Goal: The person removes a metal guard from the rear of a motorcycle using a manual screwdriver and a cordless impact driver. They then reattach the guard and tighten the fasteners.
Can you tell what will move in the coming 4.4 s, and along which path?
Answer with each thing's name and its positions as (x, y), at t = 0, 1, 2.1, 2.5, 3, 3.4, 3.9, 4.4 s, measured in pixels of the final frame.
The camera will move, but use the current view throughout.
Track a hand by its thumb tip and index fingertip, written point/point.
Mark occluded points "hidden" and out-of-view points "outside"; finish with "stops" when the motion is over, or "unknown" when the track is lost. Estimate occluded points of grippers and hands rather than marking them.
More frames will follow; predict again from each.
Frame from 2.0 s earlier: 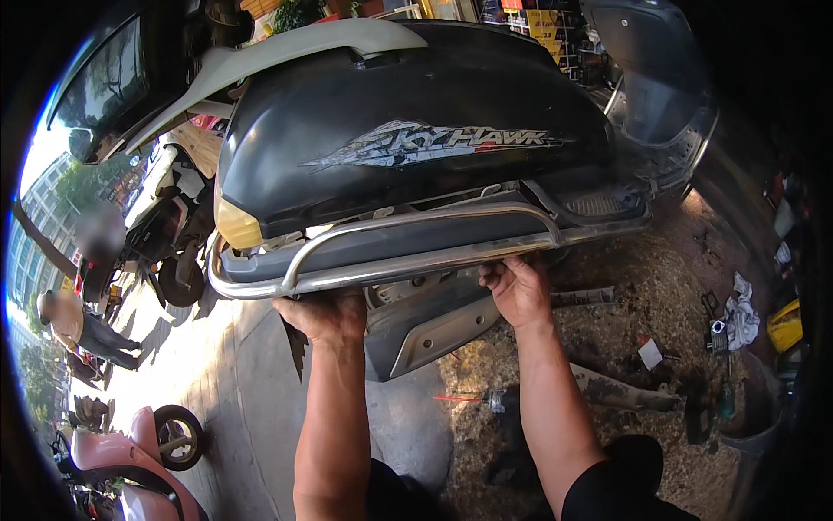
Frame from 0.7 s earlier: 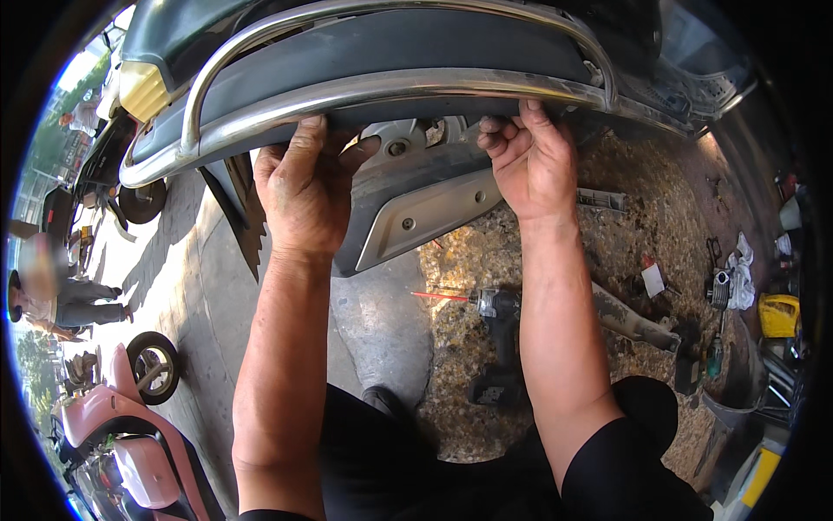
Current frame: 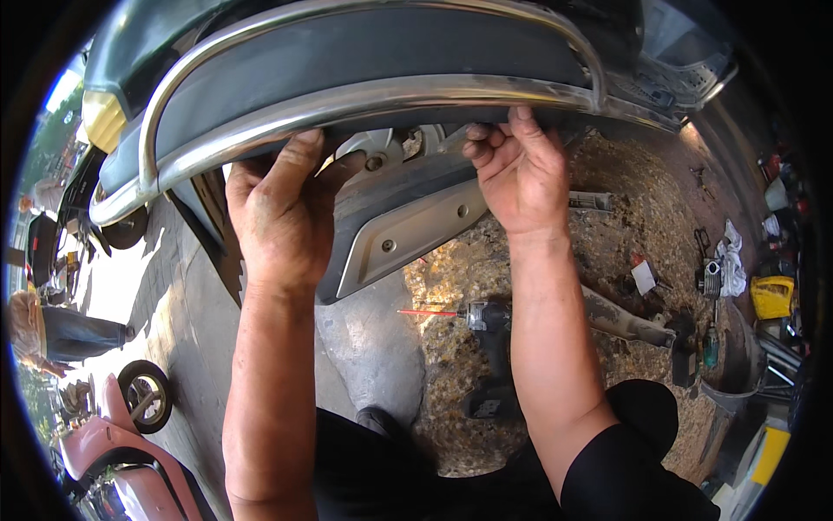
long dark grey side panel: (364, 55) (373, 83) (388, 80) (391, 77) (397, 68) (402, 69) (394, 74) (404, 66)
left hand: (304, 133)/(304, 112) (410, 131)/(401, 104) (421, 131)/(413, 83) (473, 125)/(471, 91) (480, 115)/(474, 85) (493, 114)/(478, 94) (491, 124)/(468, 93) (506, 118)/(481, 90)
right hand: (530, 103)/(503, 89) (546, 122)/(520, 102) (565, 116)/(534, 89) (566, 117)/(530, 86) (558, 115)/(524, 90) (560, 114)/(526, 96) (588, 114)/(588, 121) (559, 72)/(567, 51)

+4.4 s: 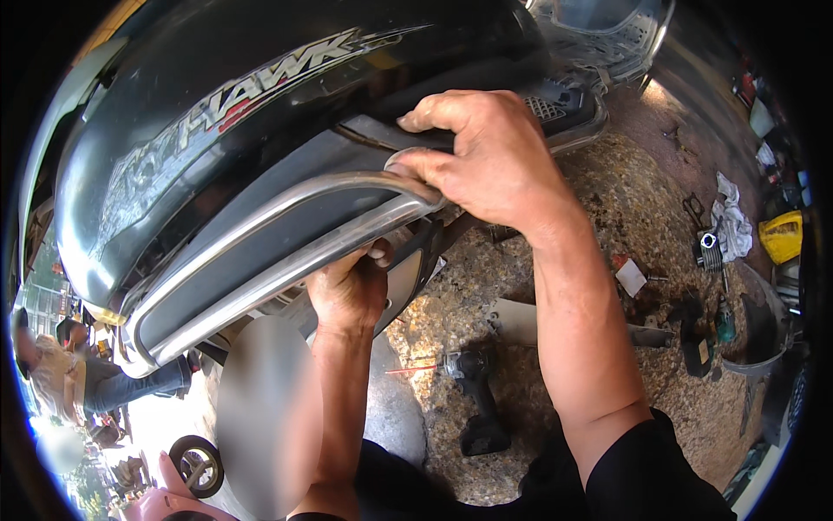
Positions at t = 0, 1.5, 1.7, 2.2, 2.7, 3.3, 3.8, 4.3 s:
long dark grey side panel: (260, 241) (310, 227) (304, 227) (271, 237) (219, 268) (177, 294) (221, 264) (252, 245)
left hand: (366, 236)/(346, 208) (353, 233)/(346, 222) (357, 231)/(352, 223) (358, 235)/(342, 211) (164, 342)/(163, 292) (160, 333)/(152, 292) (149, 340)/(148, 291) (149, 325)/(149, 278)
right hand: (407, 158)/(414, 122) (394, 205)/(395, 188) (396, 207)/(397, 190) (401, 231)/(394, 214) (302, 344)/(311, 338) (210, 348)/(202, 342) (406, 180)/(411, 106) (438, 204)/(417, 114)

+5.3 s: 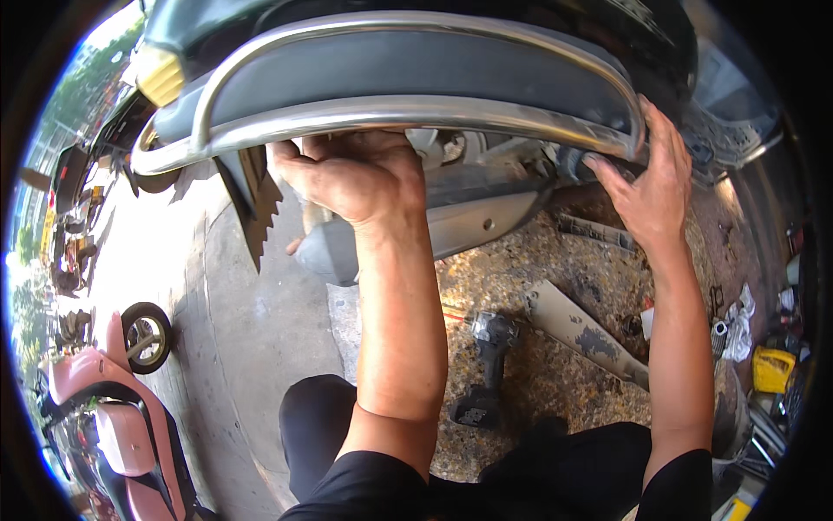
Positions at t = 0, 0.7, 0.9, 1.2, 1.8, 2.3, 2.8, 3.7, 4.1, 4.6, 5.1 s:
cordless impact driver with red bit: (492, 352) (492, 352) (492, 352) (492, 352) (492, 352) (492, 352) (492, 352) (492, 352) (492, 352) (479, 371) (570, 358)
long dark grey side panel: (404, 68) (360, 75) (428, 58) stops
left hand: (279, 130)/(310, 77) (241, 140)/(273, 93) (243, 143)/(283, 89) (249, 138)/(293, 84) (256, 132)/(301, 97) (468, 187)/(482, 196) (468, 311)/(455, 307) (476, 331)/(464, 324) (507, 321)/(512, 326) (479, 339)/(485, 335) (496, 245)/(499, 250)
right hand: (596, 155)/(642, 96) (522, 152)/(536, 32) (257, 139)/(208, 90) (155, 139)/(167, 127) (80, 148)/(136, 135) (566, 359)/(572, 362) (544, 371)/(543, 368) (593, 249)/(600, 250) (573, 280)/(574, 275) (475, 390)/(484, 382) (560, 382)/(555, 365)

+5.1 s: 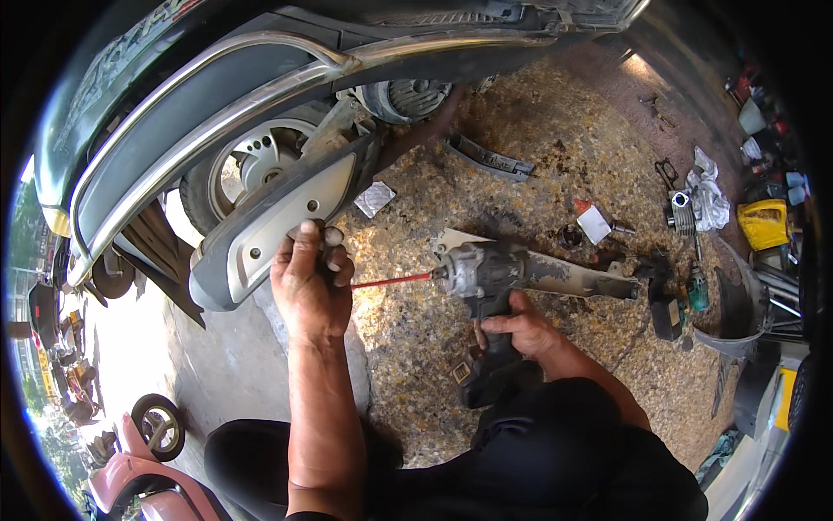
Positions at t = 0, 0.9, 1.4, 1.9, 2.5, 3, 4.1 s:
cordless impact driver with red bit: (488, 297) (578, 258) (582, 286) (582, 282) (559, 270) (579, 257) (589, 30)
small metal screw: hidden (318, 136) (332, 76) (342, 60) (350, 48) hidden hidden
left hand: (309, 224)/(316, 226) (290, 113)/(301, 128) (323, 78)/(339, 68) (310, 107)/(316, 110) (341, 90)/(331, 82) (336, 102)/(337, 104) (348, 106)/(327, 86)
right hand: (486, 326)/(477, 310) (536, 282)/(535, 260) (548, 279)/(555, 254) (536, 279)/(537, 262) (533, 306)/(533, 263) (528, 276)/(532, 245) (609, 71)/(570, 57)

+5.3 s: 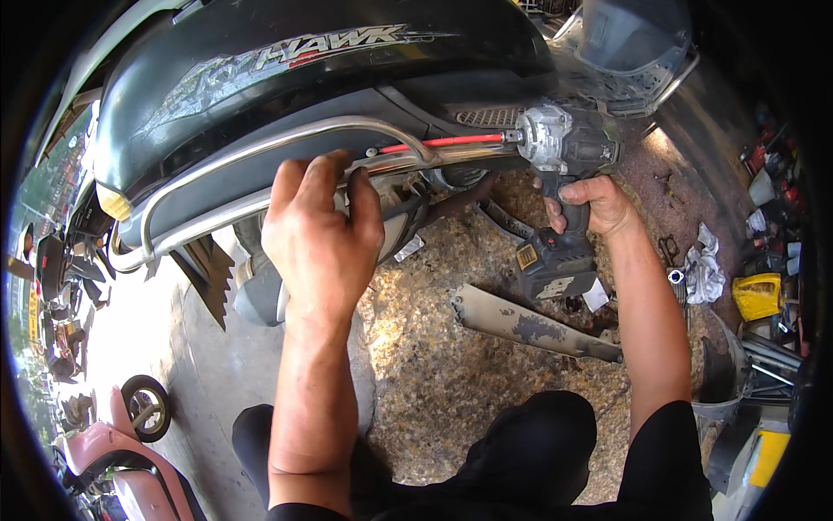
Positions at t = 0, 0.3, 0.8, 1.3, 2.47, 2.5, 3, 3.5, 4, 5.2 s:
cordless impact driver with red bit: (564, 172) (555, 177) (559, 202) (590, 178) (594, 363) (592, 367) (546, 393) (548, 400) (554, 391) (563, 390)
small curved grey plastic cover: (505, 220) (505, 220) (505, 220) (505, 220) (505, 220) (505, 220) (505, 220) (502, 226) (429, 301) (458, 268)
left hand: (357, 176)/(347, 162) (372, 157)/(364, 150) (352, 151)/(347, 145) (381, 161)/(373, 150) (536, 109)/(535, 102) (539, 107)/(537, 99) (512, 258)/(511, 238) (515, 265)/(517, 256) (455, 321)/(455, 311) (509, 275)/(509, 259)
right hand: (570, 195)/(543, 172) (554, 198)/(529, 184) (562, 220)/(540, 202) (588, 202)/(570, 182) (581, 381)/(573, 368) (578, 387)/(571, 375) (543, 412)/(539, 409) (540, 416)/(543, 397) (549, 408)/(548, 399) (553, 409)/(551, 400)

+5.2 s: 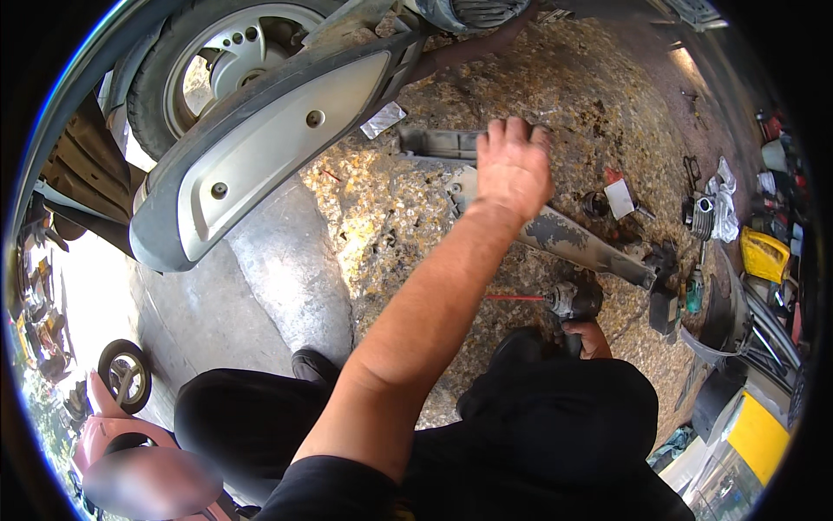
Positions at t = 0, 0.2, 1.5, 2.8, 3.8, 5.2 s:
cordless impact driver with red bit: (575, 306) (574, 307) (639, 242) (676, 264) (712, 410) (652, 402)
small curved grey plastic cover: (462, 145) (542, 84) stops
small metal screw: hidden hidden (444, 18) outside outside outside
left hand: (534, 161)/(533, 140) (449, 217)/(439, 210) outside outside outside outside
right hand: (564, 329)/(559, 316) (563, 329)/(559, 316) (619, 252)/(613, 219) (623, 279)/(645, 231) (649, 436)/(684, 349) (492, 379)/(569, 346)

